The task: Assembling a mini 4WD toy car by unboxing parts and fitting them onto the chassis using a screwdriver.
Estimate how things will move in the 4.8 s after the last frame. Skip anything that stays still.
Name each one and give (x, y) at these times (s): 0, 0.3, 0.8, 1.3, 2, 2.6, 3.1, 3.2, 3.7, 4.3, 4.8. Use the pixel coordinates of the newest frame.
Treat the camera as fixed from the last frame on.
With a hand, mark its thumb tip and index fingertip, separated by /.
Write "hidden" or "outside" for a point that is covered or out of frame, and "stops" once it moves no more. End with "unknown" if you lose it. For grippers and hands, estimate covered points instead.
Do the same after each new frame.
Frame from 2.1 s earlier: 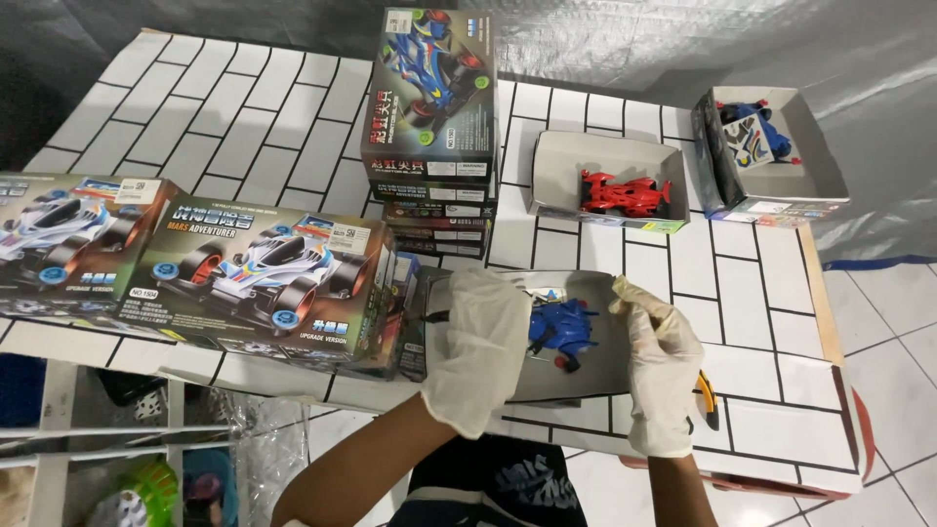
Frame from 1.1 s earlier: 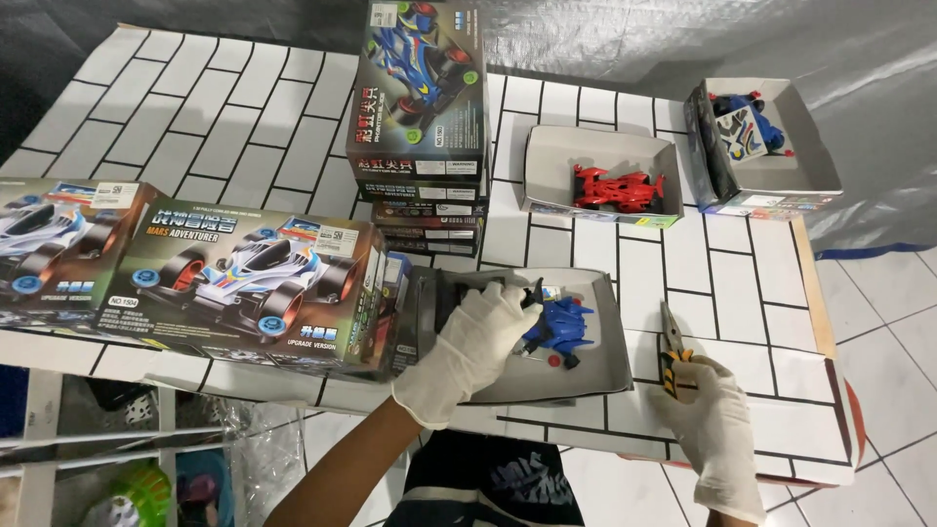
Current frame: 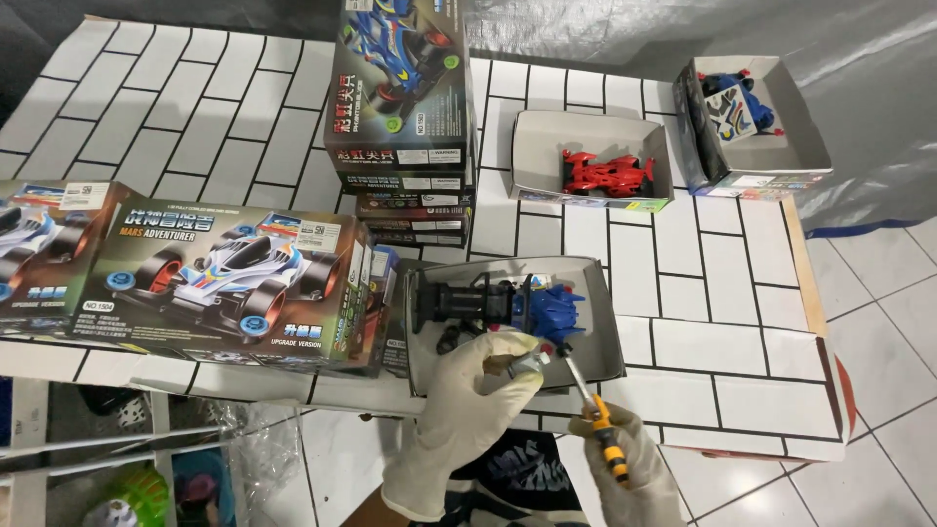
yellow-handled pliers: (599, 414) (568, 418) (568, 421) (566, 424) (555, 406) (633, 388) (641, 371) (639, 376) (630, 426) stops
black chassis of blue car: (471, 302) (471, 302) (471, 302) (471, 302) (471, 302) (471, 302) (487, 304) (487, 307) (506, 315) (455, 324) (455, 324)
small silver motor: (527, 363) (513, 369) (505, 380) (507, 377) (523, 346) (518, 329) (513, 344) stops
left hand: (534, 375)/(536, 351) (529, 380)/(514, 352) (520, 391)/(537, 370) (527, 389)/(538, 370) (541, 361)/(545, 346) (523, 349)/(538, 317) (437, 325)/(483, 278) (446, 327)/(478, 279) (493, 336)/(496, 289) (485, 389)/(421, 316) (491, 406)/(424, 312)
right hand: (600, 423)/(589, 405) (572, 422)/(572, 407) (575, 425)/(581, 413) (567, 451)/(555, 421) (551, 436)/(540, 422) (610, 414)/(614, 402) (635, 360)/(637, 358) (618, 357)/(618, 344) (577, 363)/(588, 359) (591, 338)/(594, 315) (615, 329)/(617, 342)

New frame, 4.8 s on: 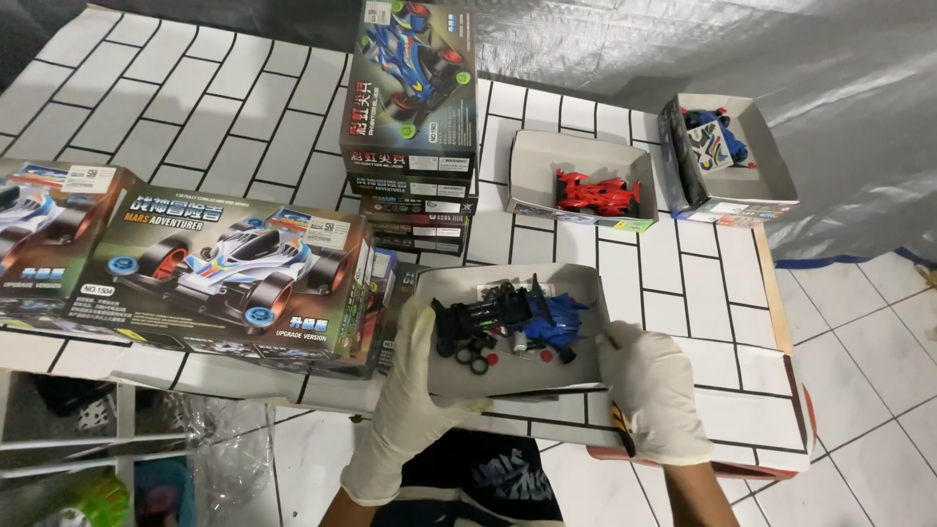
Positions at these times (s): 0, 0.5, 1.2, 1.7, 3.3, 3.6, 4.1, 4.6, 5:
gray box tray with blue car parts: (509, 331) (545, 313) (536, 411) (523, 411) (437, 326) (437, 326) (437, 326) (502, 276) hidden
Phantom Blade box lid: hidden (679, 304) (536, 251) (540, 339) (565, 348) (554, 335) (499, 332) (518, 346) (546, 421)
left hand: (488, 404)/(428, 310) (435, 414)/(391, 316) (417, 406)/(406, 364) (413, 391)/(404, 320) (482, 399)/(508, 379) (499, 423)/(475, 378) (424, 399)/(403, 382) (438, 418)/(422, 371) (421, 397)/(444, 369)
right hand: (606, 336)/(607, 349) (690, 312)/(686, 318) (636, 249)/(639, 233) (639, 379)/(660, 336) (662, 345)/(647, 323) (651, 316)/(651, 301) (590, 312)/(589, 299) (602, 322)/(597, 317) (631, 378)/(615, 371)

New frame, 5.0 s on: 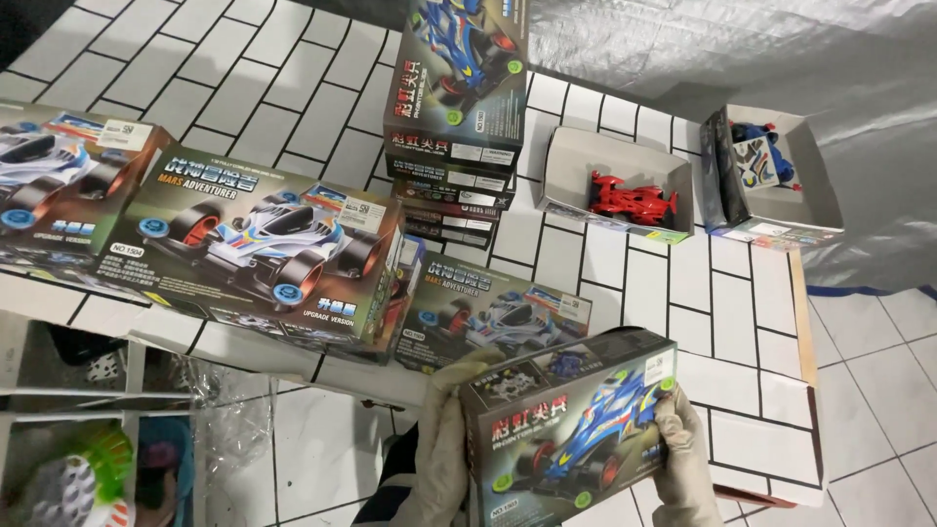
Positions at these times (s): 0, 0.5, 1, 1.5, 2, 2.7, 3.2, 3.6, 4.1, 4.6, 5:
yellow-handled pliers: (690, 445) (690, 445) (690, 445) (690, 445) (690, 445) (690, 445) (690, 445) (690, 445) (690, 445) (741, 375) (821, 425)
Phantom Blade box lid: (574, 436) (564, 442) (523, 489) (523, 501) (519, 494) (531, 430) (544, 323) (499, 324) (498, 335) stops
gray box tray for red car: (616, 181) (616, 181) (616, 181) (616, 181) (616, 181) (616, 181) (616, 181) (616, 181) (634, 200) (674, 280) (669, 281)
left hand: (454, 402)/(479, 375) (459, 434)/(475, 387) (539, 411)/(571, 392) (557, 431)/(567, 426) (525, 406)/(556, 392) (460, 360)/(467, 336) (505, 403)/(472, 332) (510, 403)/(509, 354) (513, 400)/(507, 357) (588, 417)/(570, 372) (662, 360)/(682, 322)
right hand: (661, 399)/(642, 389) (653, 410)/(643, 407) (592, 482)/(582, 448) (587, 496)/(567, 453) (585, 476)/(572, 436) (648, 398)/(623, 387) (627, 305)/(644, 315) (605, 289)/(611, 288) (699, 253)/(696, 268) (640, 422)/(674, 389) (750, 441)/(776, 434)

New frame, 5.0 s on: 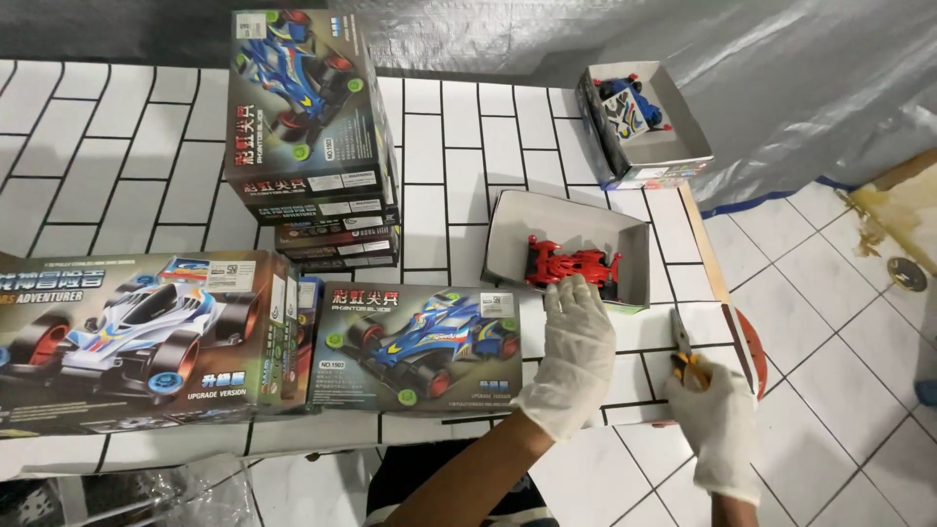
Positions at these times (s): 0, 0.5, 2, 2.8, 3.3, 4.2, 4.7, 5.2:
yellow-handled pliers: (687, 356) (704, 265) (688, 268) stops
gray box tray for red car: (567, 250) (615, 268) (431, 331) (440, 331) stops
red car body shell: (572, 266) (572, 266) (395, 346) (426, 344) (434, 344) (439, 343) stops
black wheeled chassis of red car: hidden hidden (410, 345) (437, 343) (443, 340) (452, 341) stops
small red guide roller: hidden hidden (457, 307) (467, 306) (469, 307) (486, 309) hidden hidden
small red guide roller: hidden hidden (465, 375) (465, 375) (469, 373) (478, 376) (493, 356) hidden
left hand: (579, 326)/(588, 285) (635, 355)/(652, 314) (398, 400)/(389, 363) (419, 367)/(418, 321) (425, 367)/(425, 320) stops
right hand: (673, 377)/(697, 362) (703, 280)/(699, 284) (532, 322)/(517, 330) (489, 300)/(492, 293) (486, 348)/(479, 342) (486, 315)/(485, 317) (485, 366)/(485, 357) (473, 344)/(467, 334)

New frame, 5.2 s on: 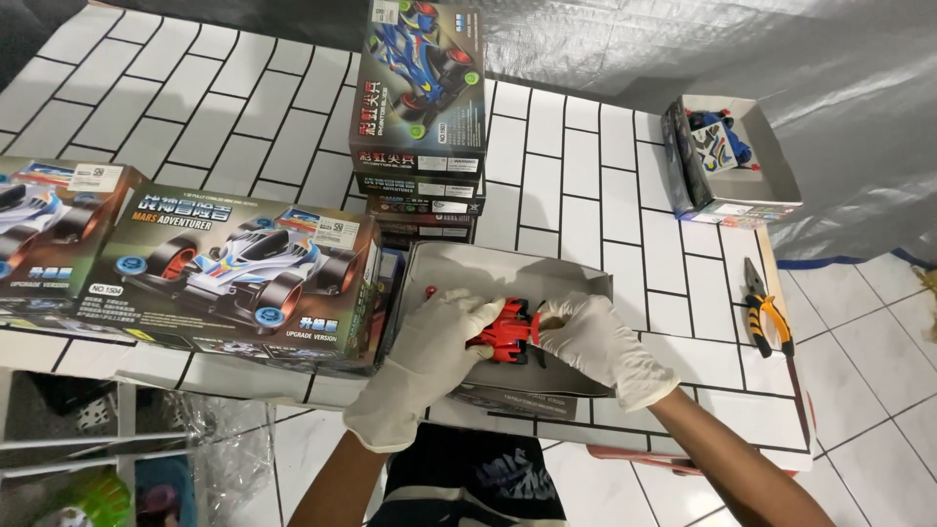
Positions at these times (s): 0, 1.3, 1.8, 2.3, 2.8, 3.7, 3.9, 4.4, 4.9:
red car body shell: (508, 331) (494, 296) (514, 315) (539, 336) stops
black wheeled chassis of red car: (514, 331) (480, 305) (442, 286) (507, 269) (504, 271) (507, 276) (515, 278) (515, 274) (454, 284)
left hand: (489, 352)/(496, 313) (518, 330)/(502, 284) (491, 291)/(439, 226) (502, 259)/(528, 235) (527, 286)/(529, 226) (540, 275)/(513, 256) (539, 281)/(509, 262) (519, 269)/(510, 285) (419, 269)/(421, 222)
right hand: (536, 340)/(530, 328) (481, 353)/(490, 281) (487, 352)/(494, 283) (524, 259)/(521, 278) (535, 257)/(532, 267) (543, 288)/(537, 275) (532, 292)/(528, 276) (513, 270)/(514, 256) (534, 278)/(517, 260)

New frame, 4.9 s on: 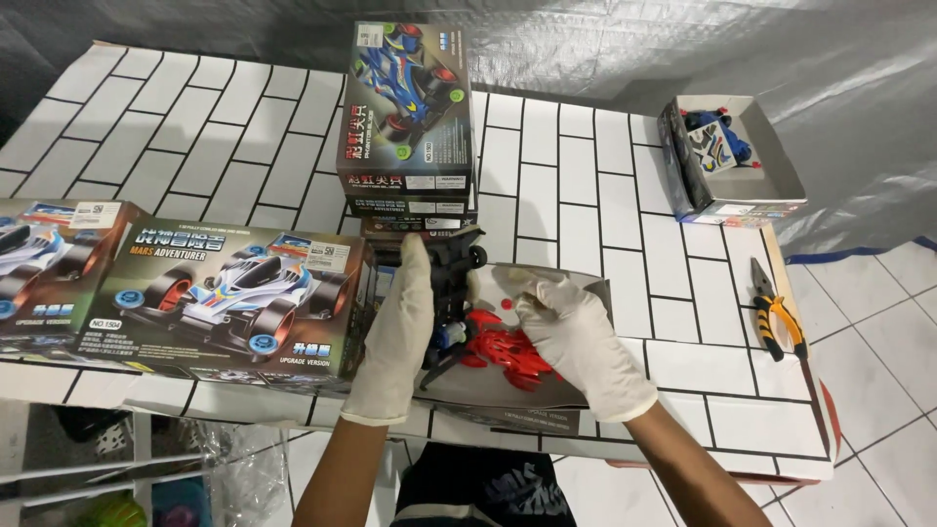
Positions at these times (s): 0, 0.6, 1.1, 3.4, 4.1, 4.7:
red car body shell: (508, 350) (513, 351) (563, 321) hidden (554, 322) (593, 344)
black wheeled chassis of red car: (448, 300) (444, 310) (472, 318) (460, 327) (474, 312) (484, 317)
left hand: (413, 287)/(412, 240) (442, 252)/(434, 240) (485, 278)/(459, 252) unknown
right hand: (524, 293)/(507, 275) (539, 377)/(526, 323) (600, 327)/(593, 264) (621, 472)/(629, 496) (551, 357)/(556, 278) (485, 333)/(478, 319)

